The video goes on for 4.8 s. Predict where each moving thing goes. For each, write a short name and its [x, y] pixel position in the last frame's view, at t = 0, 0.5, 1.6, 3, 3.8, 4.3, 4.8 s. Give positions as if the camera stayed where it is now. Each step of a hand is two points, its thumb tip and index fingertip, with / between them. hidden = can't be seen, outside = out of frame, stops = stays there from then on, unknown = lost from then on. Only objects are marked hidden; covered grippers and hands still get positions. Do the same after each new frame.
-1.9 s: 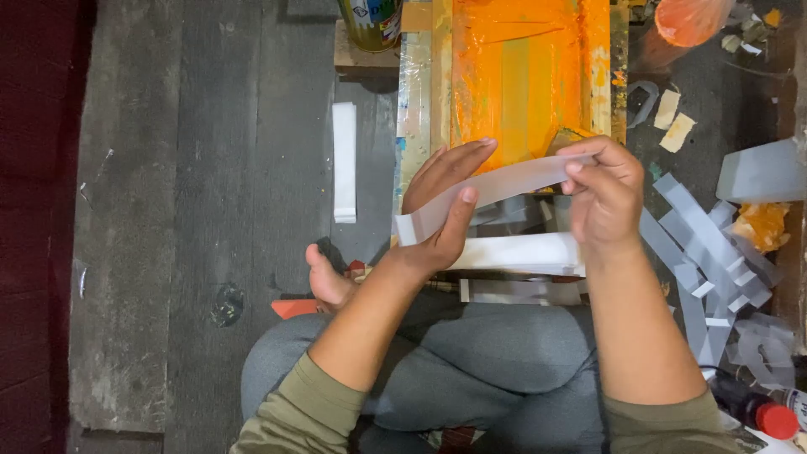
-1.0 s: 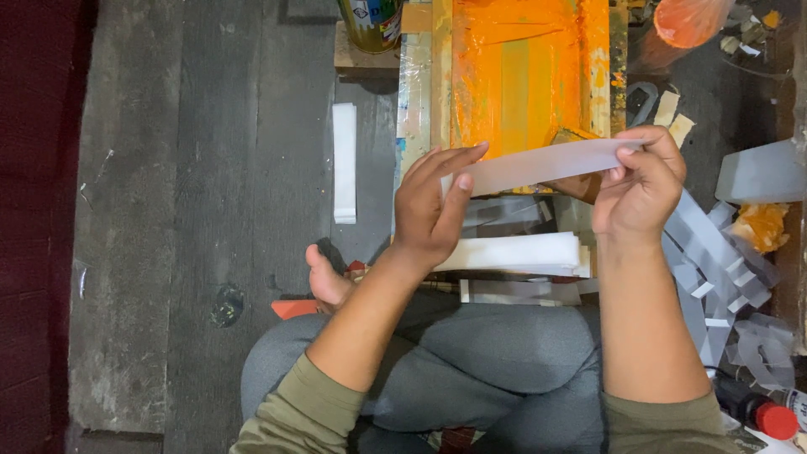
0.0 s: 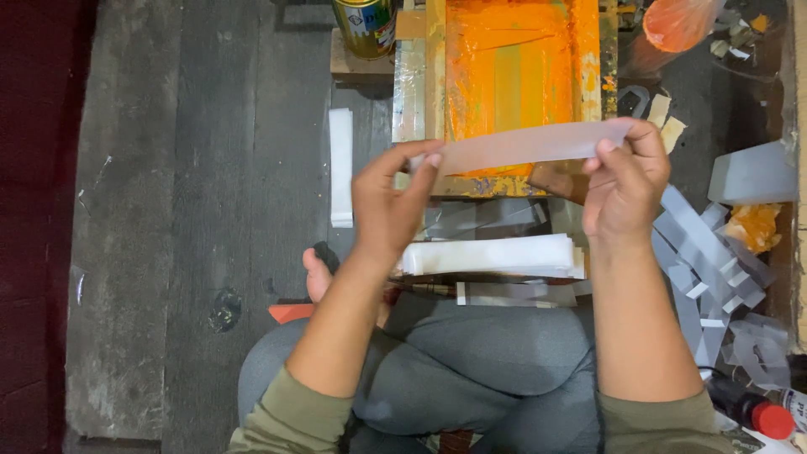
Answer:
translucent plastic strip: [523, 145] [403, 191] [334, 161] [340, 171] stops
translucent plastic strip: [489, 255] [489, 255] [489, 255] [489, 255] [467, 249] [469, 254] [478, 258]
left hand: [436, 159]/[440, 144] [311, 210]/[320, 200] [333, 208]/[328, 207] [445, 274]/[423, 214] [461, 275]/[447, 238] [442, 274]/[428, 239] [449, 277]/[434, 241]
right hand: [603, 143]/[611, 131] [495, 179]/[498, 170] [339, 112]/[330, 111] [524, 259]/[520, 217] [506, 263]/[498, 221] [528, 267]/[516, 239] [536, 268]/[526, 242]

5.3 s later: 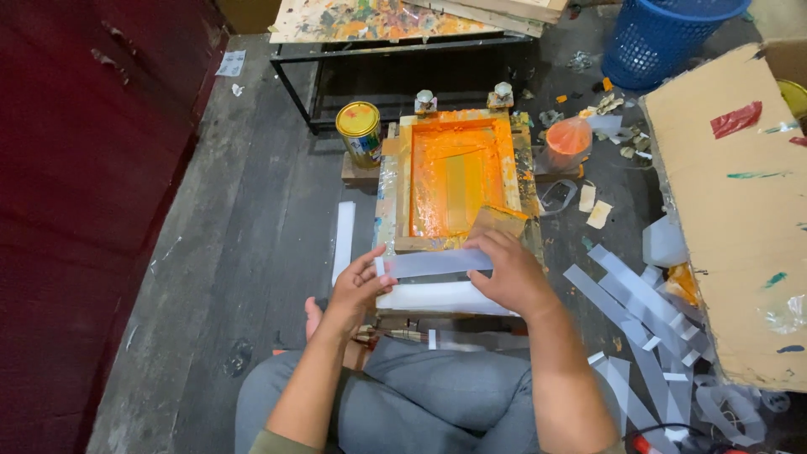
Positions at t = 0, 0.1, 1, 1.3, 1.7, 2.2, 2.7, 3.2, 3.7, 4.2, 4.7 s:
translucent plastic strip: [436, 262] [433, 262] [429, 243] [460, 269] [471, 275] [438, 261] [397, 251] [391, 247] [368, 268] [389, 257] [410, 245]
left hand: [389, 279]/[381, 249] [388, 276]/[384, 253] [375, 260]/[376, 253] [403, 273]/[401, 269] [416, 283]/[413, 280] [387, 263]/[384, 255] [347, 250]/[343, 242] [362, 251]/[368, 256] [414, 279]/[413, 268] [387, 256]/[390, 255] [356, 248]/[358, 244]
right hand: [473, 274]/[464, 249] [470, 274]/[462, 248] [465, 248]/[464, 242] [417, 269]/[413, 256] [411, 274]/[401, 263] [440, 254]/[432, 244] [444, 251]/[438, 238] [449, 248]/[441, 239] [419, 282]/[407, 263] [448, 255]/[440, 243] [469, 245]/[463, 232]

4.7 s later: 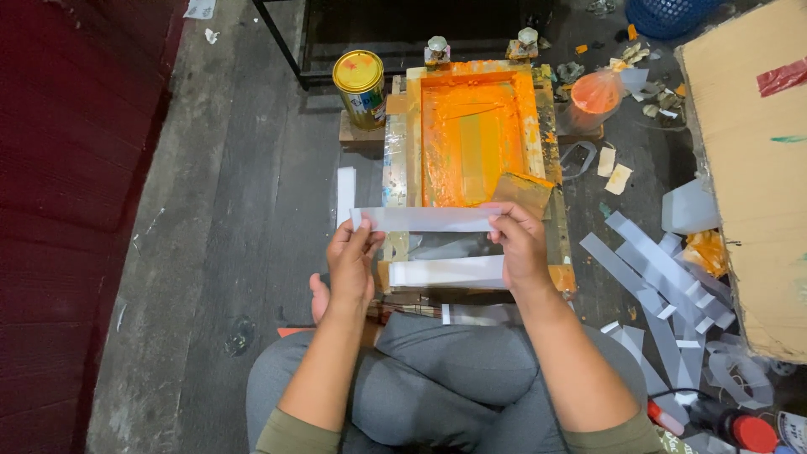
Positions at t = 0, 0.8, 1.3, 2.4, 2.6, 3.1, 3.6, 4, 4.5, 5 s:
translucent plastic strip: [426, 219] [426, 213] [431, 212] [461, 223] [477, 226] [491, 224] [477, 227] [462, 227] [445, 224] [442, 224]
left hand: [365, 222]/[367, 217] [364, 227]/[359, 222] [364, 228]/[359, 224] [393, 231]/[380, 227] [407, 237]/[393, 233] [425, 250]/[410, 244] [410, 242]/[395, 239] [395, 235]/[382, 232] [379, 228]/[365, 227] [378, 225]/[376, 206]
right hand: [492, 219]/[484, 204] [488, 216]/[488, 205] [498, 219]/[491, 208] [471, 226]/[467, 203] [464, 236]/[461, 229] [457, 231]/[458, 232] [469, 225]/[462, 215] [476, 219]/[470, 208] [479, 217]/[475, 204] [479, 217]/[477, 204]

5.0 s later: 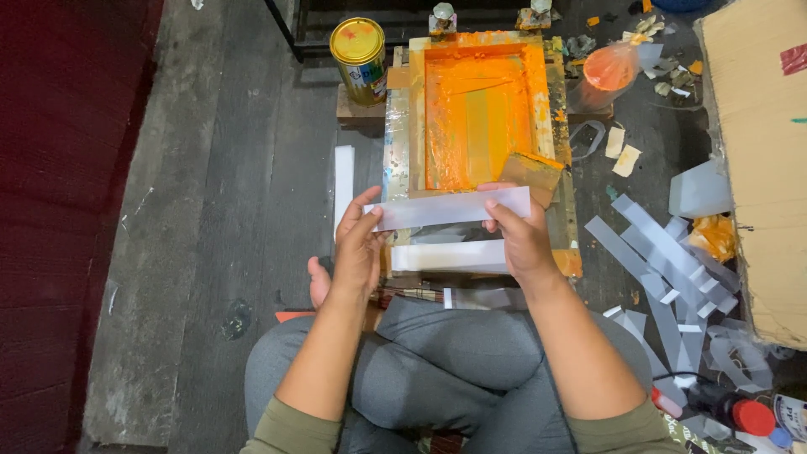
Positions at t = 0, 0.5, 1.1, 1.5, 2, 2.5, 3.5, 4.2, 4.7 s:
translucent plastic strip: [448, 208] [445, 207] [420, 215] [404, 226] [413, 220] [426, 213] [469, 198] [448, 250] [453, 203]
wooden squeegee: [532, 177] [532, 177] [532, 177] [532, 177] [532, 177] [532, 177] [532, 177] [531, 180] [577, 75]
wooden screen-printing frame with orange ink: [480, 119] [480, 119] [480, 119] [480, 119] [480, 119] [480, 119] [480, 119] [483, 122] [489, 69]
left hand: [381, 208]/[377, 188] [399, 220]/[407, 194] [422, 227]/[432, 223] [436, 235]/[437, 218] [423, 224]/[424, 214] [405, 211]/[412, 212] [427, 250]/[426, 233] [418, 276]/[422, 250] [442, 230]/[430, 199]
right hand: [487, 201]/[484, 187] [481, 205]/[479, 188] [465, 224]/[453, 199] [453, 240]/[437, 212] [463, 229]/[448, 205] [477, 221]/[464, 199] [514, 185]/[518, 163] [508, 206]/[510, 174] [526, 127]/[547, 81]

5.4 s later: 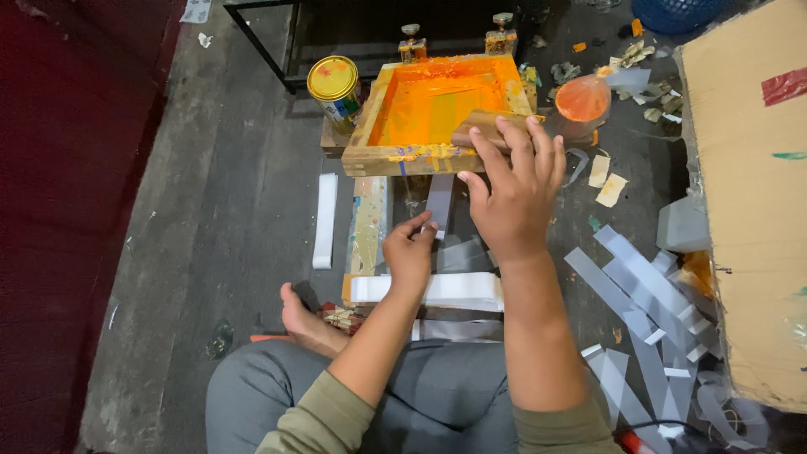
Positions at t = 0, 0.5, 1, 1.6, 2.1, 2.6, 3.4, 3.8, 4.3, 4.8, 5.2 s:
wooden squeegee: [489, 130] [492, 154] [476, 228] [465, 260] [419, 135] [410, 235] [404, 222] [395, 157] [394, 246] [404, 167] [400, 166]
wooden screen-printing frame with orange ink: [440, 111] [443, 121] [439, 152] [442, 158] stops
left hand: [434, 226]/[427, 214] [446, 240]/[429, 219] [351, 333]/[343, 294] [380, 305]/[375, 259] [390, 252]/[387, 218] [385, 268]/[378, 236] [384, 265]/[378, 231] [389, 260]/[383, 225] [381, 287]/[375, 249] [386, 259]/[379, 225] [387, 259]/[381, 223]
right hand: [462, 173]/[474, 134] [460, 188]/[475, 147] [459, 238]/[456, 181] [471, 249]/[467, 220] [447, 147]/[445, 151] [441, 230]/[437, 223] [442, 226]/[437, 215] [435, 174]/[427, 148] [439, 240]/[426, 209] [438, 172]/[439, 165] [433, 186]/[430, 159]

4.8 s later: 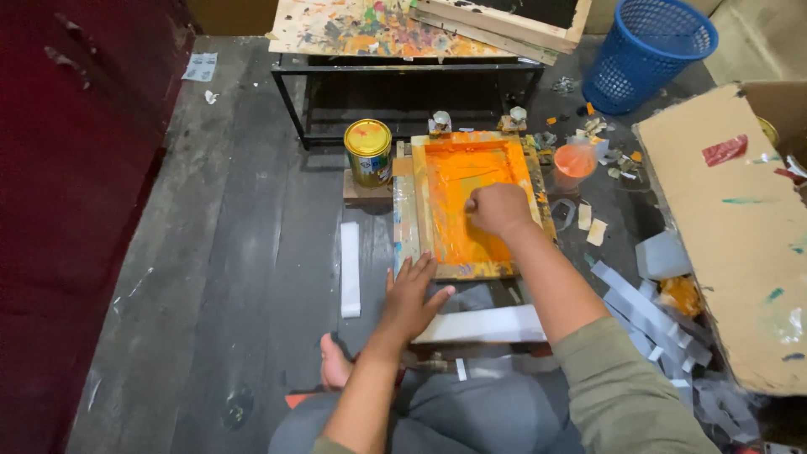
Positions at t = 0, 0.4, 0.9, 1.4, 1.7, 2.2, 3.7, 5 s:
wooden squeegee: [477, 204] [467, 207] [481, 258] [476, 197] [472, 201] [479, 263] stops
left hand: [452, 289]/[435, 260] [452, 289]/[435, 258] [451, 317]/[434, 283] [454, 289]/[438, 261] [455, 287]/[437, 259] [453, 312]/[436, 284] [452, 315]/[435, 283] [450, 319]/[433, 285]
right hand: [478, 212]/[474, 207] [468, 226]/[462, 203] [489, 268]/[468, 248] [480, 205]/[470, 199] [473, 203]/[472, 209] [486, 281]/[472, 259] [483, 280]/[468, 250] [486, 270]/[474, 267]

